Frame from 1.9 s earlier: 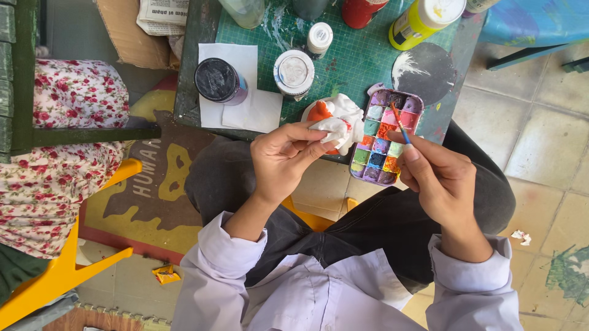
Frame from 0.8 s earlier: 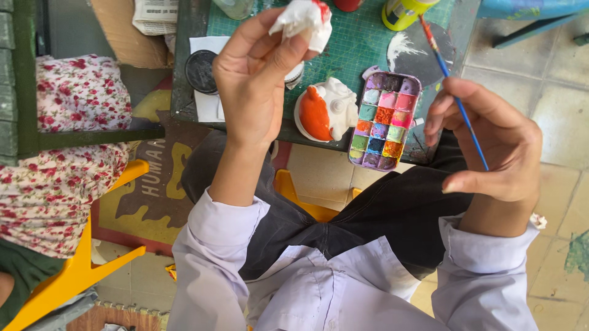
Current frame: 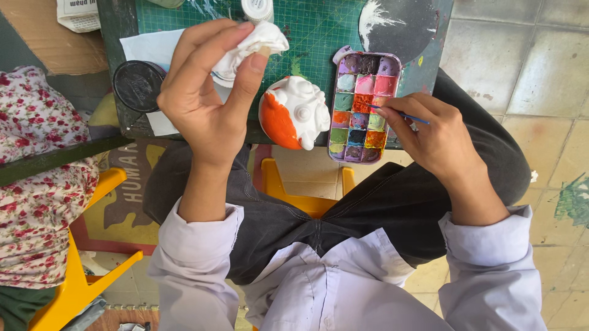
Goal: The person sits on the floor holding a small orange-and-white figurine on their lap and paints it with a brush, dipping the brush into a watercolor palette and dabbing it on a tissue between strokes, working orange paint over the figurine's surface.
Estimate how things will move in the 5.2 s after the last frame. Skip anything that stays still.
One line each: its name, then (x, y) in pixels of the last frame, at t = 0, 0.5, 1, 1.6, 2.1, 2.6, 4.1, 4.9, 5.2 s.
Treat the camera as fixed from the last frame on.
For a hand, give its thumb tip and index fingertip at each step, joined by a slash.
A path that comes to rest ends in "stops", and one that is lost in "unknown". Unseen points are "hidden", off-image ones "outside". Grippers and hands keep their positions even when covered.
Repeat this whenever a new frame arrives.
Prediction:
blue-handled paintbrush: (399, 114) (468, 125) (398, 170) (386, 175) (376, 207) (368, 210) (365, 191) stops
crumpled white tissue: (259, 43) (272, 54) (295, 87) (308, 101) (317, 100) (321, 90) (321, 79) stops
left hand: (261, 57)/(243, 30) (277, 67)/(259, 48) (307, 88)/(289, 78) (317, 107)/(302, 91) (321, 105)/(311, 87) (327, 93)/(316, 78) (332, 82)/(315, 67) stops
right hand: (383, 114)/(388, 105) (479, 112)/(466, 117) (393, 174)/(395, 157) (377, 174)/(382, 160) (354, 217)/(363, 190) (344, 208)/(356, 193) (338, 178)/(344, 175) (343, 178)/(353, 176) (341, 180)/(352, 175)

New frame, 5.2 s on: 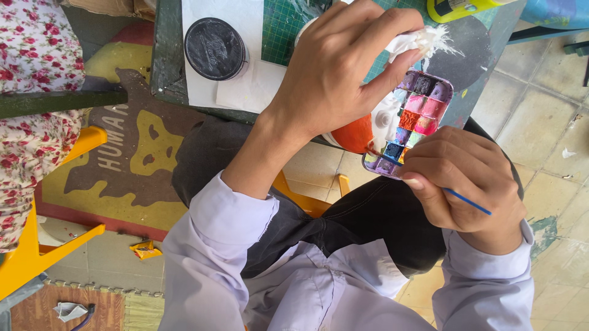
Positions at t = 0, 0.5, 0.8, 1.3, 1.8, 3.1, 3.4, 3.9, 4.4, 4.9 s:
blue-handled paintbrush: (429, 181) (425, 154) (429, 153) (442, 175) (427, 183) (433, 180) (426, 188) (415, 194) (416, 199) (443, 135)
crumpled white tissue: (410, 42) (415, 39) (415, 36) (415, 37) (409, 37) (406, 40) (405, 41) (407, 41) (409, 41) (401, 52)
left hand: (418, 50)/(414, 24) (416, 49)/(418, 19) (421, 46)/(419, 12) (420, 47)/(418, 16) (416, 50)/(414, 20) (413, 50)/(411, 24) (411, 52)/(407, 27) (412, 55)/(412, 26) (415, 54)/(412, 26) (398, 62)/(406, 36)
right hand: (397, 164)/(410, 161) (401, 142)/(408, 142) (406, 139)/(412, 141) (412, 155)/(417, 159) (397, 164)/(404, 165) (407, 153)/(415, 162) (402, 166)/(410, 169) (385, 177)/(401, 179) (383, 187)/(403, 183) (434, 131)/(440, 128)

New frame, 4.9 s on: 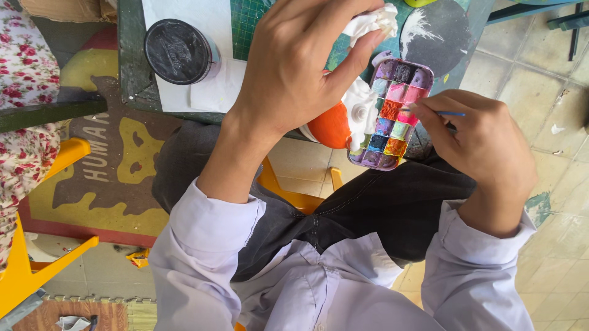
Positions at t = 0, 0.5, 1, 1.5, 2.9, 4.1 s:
blue-handled paintbrush: (428, 112) (417, 112) (442, 196) (429, 197) (400, 206) (429, 196)
crumpled white tissue: (373, 23) (365, 26) (381, 15) (383, 11) (381, 15) (379, 16)
left hand: (372, 35)/(376, 5) (365, 36)/(369, 10) (382, 29)/outside (390, 23)/outside (381, 29)/outside (382, 29)/outside
right hand: (419, 108)/(424, 105) (404, 111)/(403, 101) (433, 207)/(429, 179) (407, 206)/(416, 180) (383, 197)/(390, 185) (405, 182)/(414, 176)

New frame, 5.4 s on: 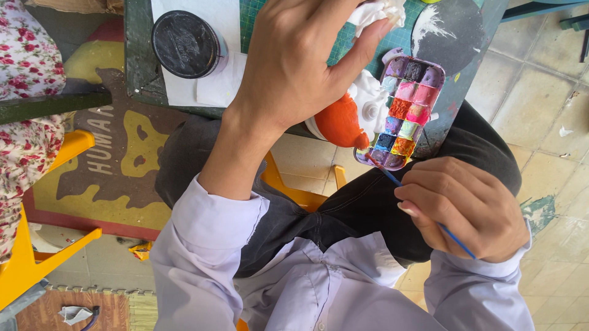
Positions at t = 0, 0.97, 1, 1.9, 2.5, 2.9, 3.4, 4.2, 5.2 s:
blue-handled paintbrush: (419, 204) (405, 204) (407, 207) (401, 205) (396, 205) (390, 209) (394, 213) (434, 192) (409, 179)
crumpled white tissue: (378, 14) (379, 13) (378, 12) (368, 20) (359, 26) (358, 28) (363, 24) (374, 16) (375, 16)
left hand: (378, 27)/(374, 0) (381, 24)/(377, 4) (381, 23)/(377, 2) (367, 31)/(365, 7) (360, 37)/(358, 13) (358, 37)/(359, 13) (359, 34)/(359, 10) (373, 29)/outside (374, 30)/outside
right hand: (398, 192)/(408, 185) (400, 203)/(402, 197) (401, 203)/(403, 197) (392, 203)/(398, 196) (391, 203)/(395, 195) (388, 204)/(390, 197) (386, 206)/(389, 198) (423, 188)/(424, 178) (398, 171)/(403, 165)

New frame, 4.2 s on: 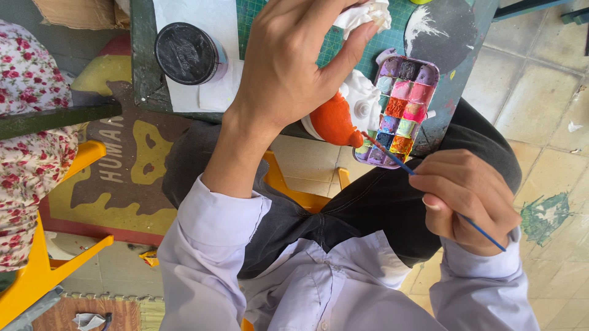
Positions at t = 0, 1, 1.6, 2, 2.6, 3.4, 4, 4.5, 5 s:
blue-handled paintbrush: (433, 190) (408, 178) (419, 194) (416, 189) (445, 164) (408, 201) (403, 205) (420, 193) (415, 181)
right hand: (422, 187)/(423, 177) (396, 170)/(401, 164) (408, 183)/(408, 178) (402, 180)/(407, 172) (426, 153)/(428, 153) (384, 187)/(397, 175) (380, 193)/(395, 182) (392, 185)/(407, 174) (397, 168)/(408, 165)

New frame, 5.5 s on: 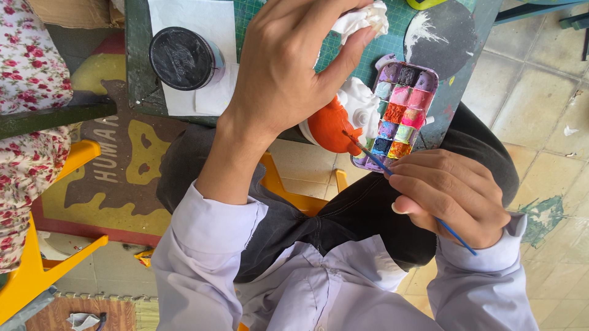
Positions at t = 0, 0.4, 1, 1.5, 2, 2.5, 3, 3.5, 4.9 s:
blue-handled paintbrush: (410, 192) (403, 189) (398, 190) (411, 189) (431, 180) (410, 191) (398, 184) (399, 189) (403, 190)
left hand: (363, 34)/(365, 0) (361, 34)/(364, 0) (360, 35)/(360, 6) stops
right hand: (386, 200)/(402, 174) (377, 198)/(395, 170) (373, 192)/(391, 171) (391, 184)/(404, 171) (416, 168)/(426, 163) (386, 198)/(404, 173) (370, 193)/(391, 168) (369, 197)/(392, 171) (380, 200)/(400, 173)

